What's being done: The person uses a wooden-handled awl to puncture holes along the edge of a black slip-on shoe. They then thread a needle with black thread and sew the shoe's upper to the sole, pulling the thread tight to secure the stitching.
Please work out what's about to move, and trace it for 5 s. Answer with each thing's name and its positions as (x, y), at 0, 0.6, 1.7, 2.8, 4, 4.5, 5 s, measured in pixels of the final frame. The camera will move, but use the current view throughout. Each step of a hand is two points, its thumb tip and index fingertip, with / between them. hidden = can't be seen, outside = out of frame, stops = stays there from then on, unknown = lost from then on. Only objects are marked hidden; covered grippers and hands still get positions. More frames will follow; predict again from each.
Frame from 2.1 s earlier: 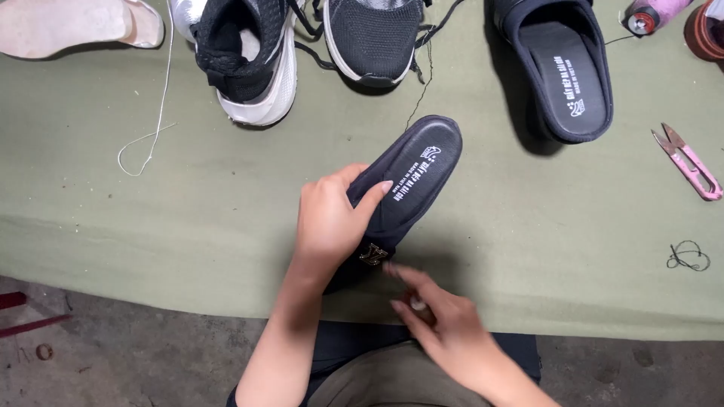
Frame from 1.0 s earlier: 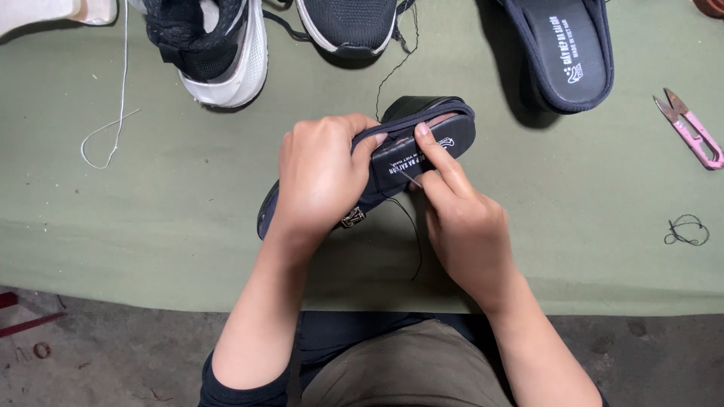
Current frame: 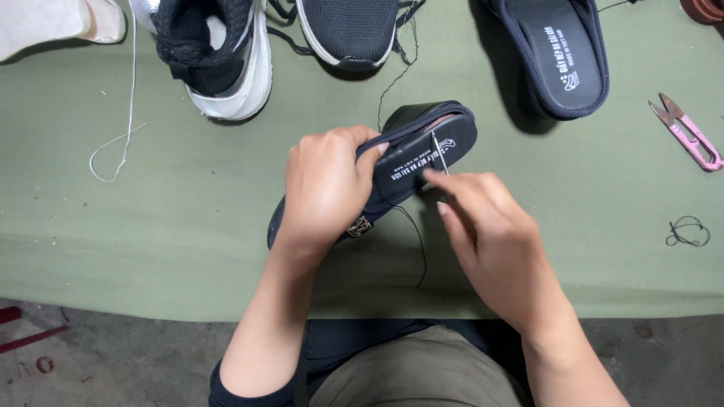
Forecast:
wooden-handled awl: (443, 167) (427, 160) (403, 144) (409, 148) (414, 150) stops
left hand: (375, 145)/(378, 147) (376, 147)/(380, 153) (364, 132)/(365, 141) (368, 139)/(373, 150) (392, 154)/(382, 132) (376, 137)/(381, 142) (378, 141)/(385, 132)
right hand: (448, 207)/(428, 176) (455, 196)/(442, 173) (434, 172)/(422, 161) (439, 173)/(434, 166) (457, 168)/(474, 182) (457, 175)/(461, 170) (443, 181)/(439, 166)

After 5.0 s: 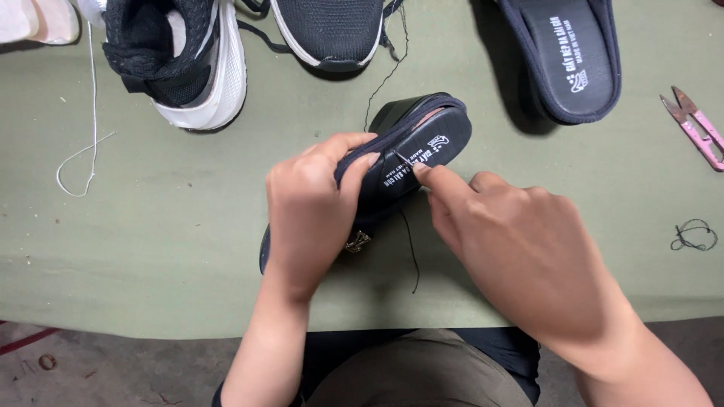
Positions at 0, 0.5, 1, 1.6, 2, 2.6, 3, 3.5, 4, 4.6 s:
black slip-on shoe: (378, 188) (380, 190) (382, 190) (394, 187) (414, 168) (382, 179) (377, 183) (391, 178) (387, 177) (384, 181)
wooden-handled awl: (409, 164) (416, 165) (419, 162) (424, 161) (443, 182) (413, 161) (399, 159) (414, 161) (413, 165) (441, 183)
left hand: (367, 154)/(374, 142) (378, 163)/(376, 147) (380, 163)/(375, 146) (386, 163)/(392, 153) (394, 167)/(407, 199) (377, 155)/(376, 143) (364, 154)/(368, 141) (376, 140)/(379, 144) (373, 134)/(375, 152) (365, 143)/(373, 146)
right hand: (439, 197)/(435, 179) (460, 191)/(459, 196) (456, 189)/(458, 197) (452, 198)/(442, 176) (460, 220)/(447, 191) (440, 203)/(425, 172) (426, 201)/(408, 168) (442, 189)/(415, 173) (440, 188)/(414, 171) (464, 211)/(424, 170)

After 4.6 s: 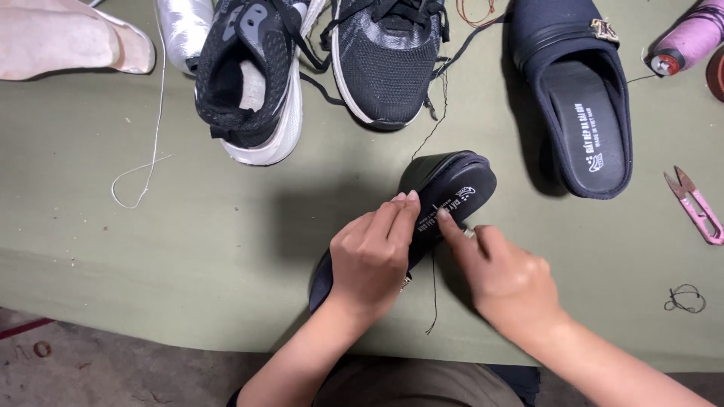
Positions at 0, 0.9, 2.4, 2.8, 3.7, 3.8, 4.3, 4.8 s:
black slip-on shoe: (419, 232) (441, 228) (430, 218) (430, 224) stops
wooden-handled awl: (462, 230) (474, 244) (477, 234) (451, 209) (480, 221) (456, 207) (480, 219) (476, 215)
left hand: (405, 197)/(412, 200) (407, 222)/(420, 193) (433, 220)/(406, 187) (434, 228)/(405, 189) (437, 226)/(406, 189) stops
right hand: (480, 257)/(448, 217) (479, 271)/(478, 238) (504, 259)/(471, 222) (477, 244)/(477, 228) (521, 244)/(475, 216) (467, 245)/(472, 220) (512, 251)/(473, 220) (532, 232)/(472, 208)

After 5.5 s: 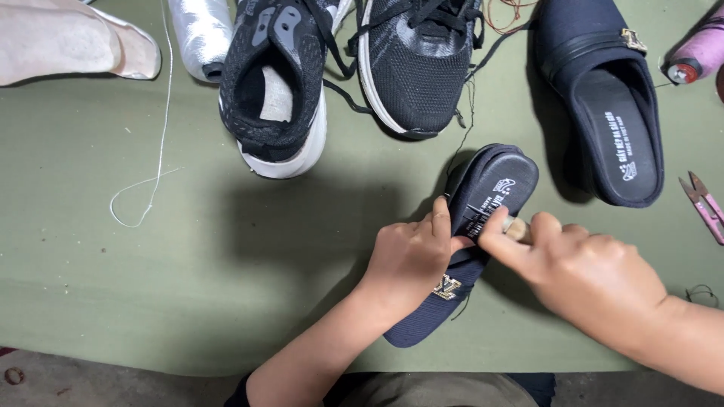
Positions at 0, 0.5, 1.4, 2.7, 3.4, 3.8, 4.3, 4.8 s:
black slip-on shoe: (466, 237) (490, 232) (503, 260) (546, 258) (526, 264) (520, 281) (530, 275) (541, 269)
wooden-handled awl: (515, 228) (539, 262) (528, 283) (545, 278) (536, 285) (528, 294) (522, 287) (522, 296)
black sewing thread: (465, 138) (465, 138) (478, 154) (483, 170) (472, 185) stops
left hand: (471, 237)/(438, 199) (490, 243)/(462, 205) (498, 231)/(493, 230) (534, 248)/(521, 265) (519, 269)/(517, 258) (519, 284)/(511, 275) (531, 262)/(513, 270) (539, 268)/(525, 281)
right hand: (559, 237)/(511, 222) (526, 273)/(523, 249) (521, 283)/(518, 261) (530, 277)/(532, 255) (552, 292)/(526, 276) (535, 301)/(522, 291) (526, 294)/(517, 292) (514, 305)/(529, 289)

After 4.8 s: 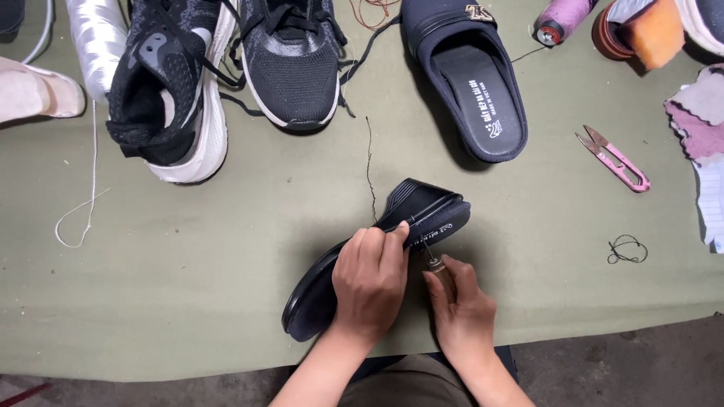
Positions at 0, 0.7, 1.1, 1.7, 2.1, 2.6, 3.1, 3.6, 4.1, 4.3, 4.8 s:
black slip-on shoe: (407, 228) (402, 234) (404, 234) (411, 249) (416, 252) (419, 255) (418, 257) (419, 253) (417, 248) (405, 248) (386, 252)
wooden-handled awl: (438, 269) (435, 277) (437, 276) (438, 284) (450, 287) (454, 293) (455, 295) (453, 295) (456, 291) (458, 304) (497, 256)
black sewing thread: (369, 170) (369, 170) (369, 170) (369, 170) (369, 170) (369, 170) (369, 170) (369, 170) (369, 170) (369, 196) (400, 288)
left hand: (402, 227)/(397, 242) (405, 229)/(400, 250) (406, 232)/(400, 230) (411, 234)/(407, 234) (415, 237)/(412, 236) (416, 240)/(412, 242) (415, 238)/(410, 257) (412, 235)/(410, 251) (407, 236)/(411, 243) (391, 229)/(394, 222) (385, 216)/(380, 220)
right hand: (431, 279)/(445, 262) (432, 285)/(437, 283) (429, 286)/(442, 269) (441, 281)/(439, 290) (440, 288)/(445, 287) (444, 296)/(459, 293) (454, 292)/(454, 308) (454, 297)/(455, 311) (449, 303)/(459, 303) (458, 310)/(458, 317) (489, 259)/(505, 250)

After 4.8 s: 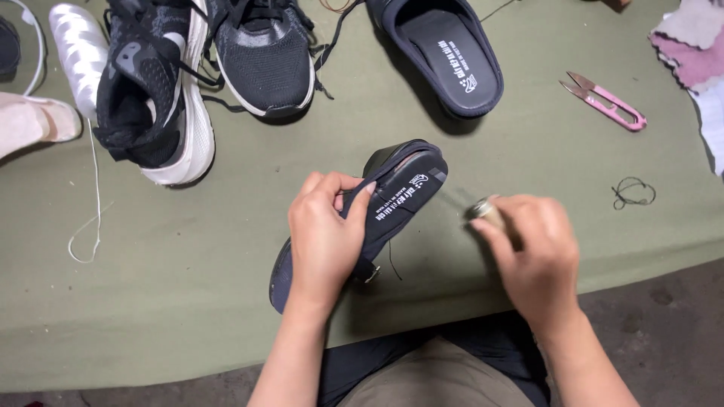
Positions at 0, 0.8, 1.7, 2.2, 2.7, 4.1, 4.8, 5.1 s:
black slip-on shoe: (373, 224) (380, 249) (387, 251) (398, 240) (357, 201) (357, 199) stops
wooden-handled awl: (486, 213) (501, 199) (501, 199) (479, 221) (495, 207) (450, 179) (449, 136) (437, 131)
black sewing thread: (391, 258) (394, 225) (407, 219) (388, 239) stops
left hand: (367, 188)/(363, 193) (370, 221)/(366, 225) (381, 223)/(380, 219) (383, 228)/(384, 230) (358, 189)/(355, 189) (360, 179)/(366, 175) stops
right hand: (480, 219)/(495, 207) (406, 217)/(402, 207) (411, 212)/(406, 204) (496, 225)/(487, 208) (491, 217)/(511, 193) (470, 165)/(468, 169) (473, 104)/(451, 131) (457, 92)/(441, 126)

